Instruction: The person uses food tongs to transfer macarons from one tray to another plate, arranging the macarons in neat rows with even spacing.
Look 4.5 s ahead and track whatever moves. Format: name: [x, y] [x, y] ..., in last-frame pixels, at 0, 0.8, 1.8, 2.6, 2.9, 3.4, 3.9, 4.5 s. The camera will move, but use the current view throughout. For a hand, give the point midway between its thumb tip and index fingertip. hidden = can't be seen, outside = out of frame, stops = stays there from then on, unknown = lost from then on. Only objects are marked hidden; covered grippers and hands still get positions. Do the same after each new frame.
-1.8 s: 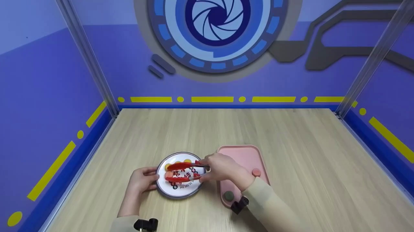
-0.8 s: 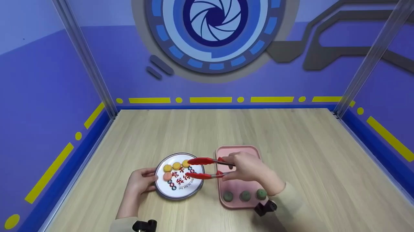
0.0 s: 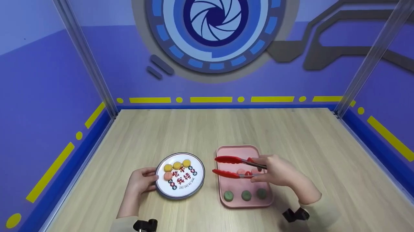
red food tongs: [238, 168] [261, 174] [263, 175] [259, 173] [253, 171] [237, 169] [221, 167] [203, 170]
pink macaron: [241, 172] [241, 172] [241, 173] [237, 171] [231, 169] [215, 169] [200, 169] [182, 171]
right hand: [252, 172] [273, 180] [275, 180] [271, 178] [266, 176] [250, 174] [235, 176] [216, 176]

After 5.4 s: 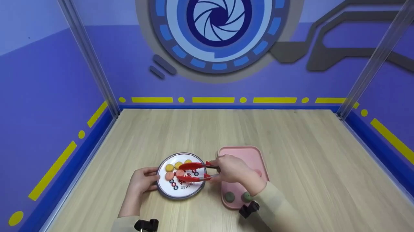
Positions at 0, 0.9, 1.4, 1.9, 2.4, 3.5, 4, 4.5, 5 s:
red food tongs: [200, 172] [216, 168] [238, 171] [256, 172] [274, 175] [280, 177] [280, 176] [272, 172] [257, 168]
pink macaron: [258, 173] [258, 173] [258, 173] [258, 173] [258, 173] [257, 173] [256, 173] [247, 170] [233, 166]
right hand: [212, 175] [230, 176] [252, 177] [269, 178] [285, 184] [291, 184] [291, 184] [282, 180] [269, 173]

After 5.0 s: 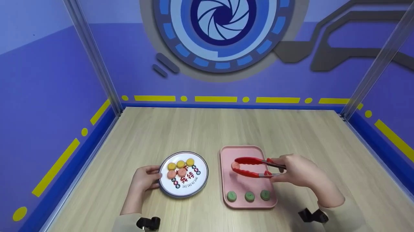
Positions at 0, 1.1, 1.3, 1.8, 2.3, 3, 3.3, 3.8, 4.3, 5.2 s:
red food tongs: [259, 168] [217, 167] [214, 168] [213, 169] [213, 168] [232, 172] [243, 177] [257, 193] stops
pink macaron: [235, 166] [195, 169] [193, 170] stops
right hand: [271, 173] [231, 175] [227, 175] [226, 175] [227, 176] [246, 179] [257, 182] [271, 196] [271, 199] [270, 196]

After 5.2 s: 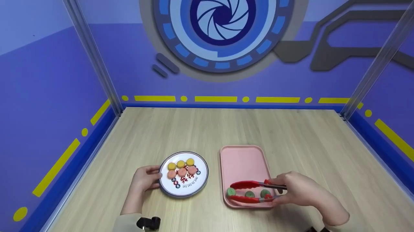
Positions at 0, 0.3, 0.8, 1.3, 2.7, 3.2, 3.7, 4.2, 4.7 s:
red food tongs: [257, 192] [253, 187] [232, 180] [208, 178] [196, 179] [206, 178] [225, 178] [249, 182] [270, 190]
green macaron: [231, 192] [226, 187] [207, 181] [184, 181] [173, 184] stops
right hand: [270, 195] [266, 191] [246, 183] [222, 181] [208, 181] [220, 181] [239, 182] [262, 186] [283, 195]

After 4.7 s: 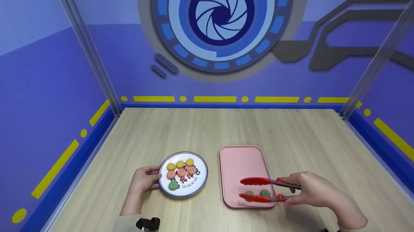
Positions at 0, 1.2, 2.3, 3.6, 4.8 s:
red food tongs: [270, 190] [276, 195] [266, 184] [217, 176] [207, 179]
green macaron: [249, 195] [250, 195] [238, 185] [195, 179] [184, 183]
right hand: [282, 195] [288, 200] [277, 190] [229, 178] [218, 180]

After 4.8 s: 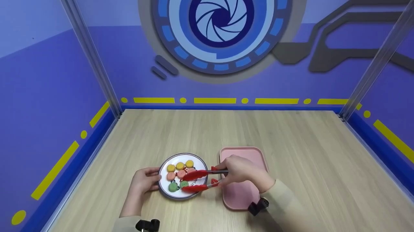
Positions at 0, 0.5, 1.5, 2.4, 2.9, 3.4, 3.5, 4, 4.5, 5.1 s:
red food tongs: [206, 180] [211, 178] [253, 178] [292, 194] [292, 195] [290, 194] [290, 194] [289, 194] [281, 187] [283, 188]
green macaron: [265, 196] [265, 196] [265, 196] [265, 196] [265, 196] [264, 196] [264, 195] [264, 195] [257, 186] [255, 185]
right hand: [218, 181] [224, 181] [266, 182] [304, 200] [304, 200] [302, 199] [302, 199] [301, 199] [293, 193] [293, 194]

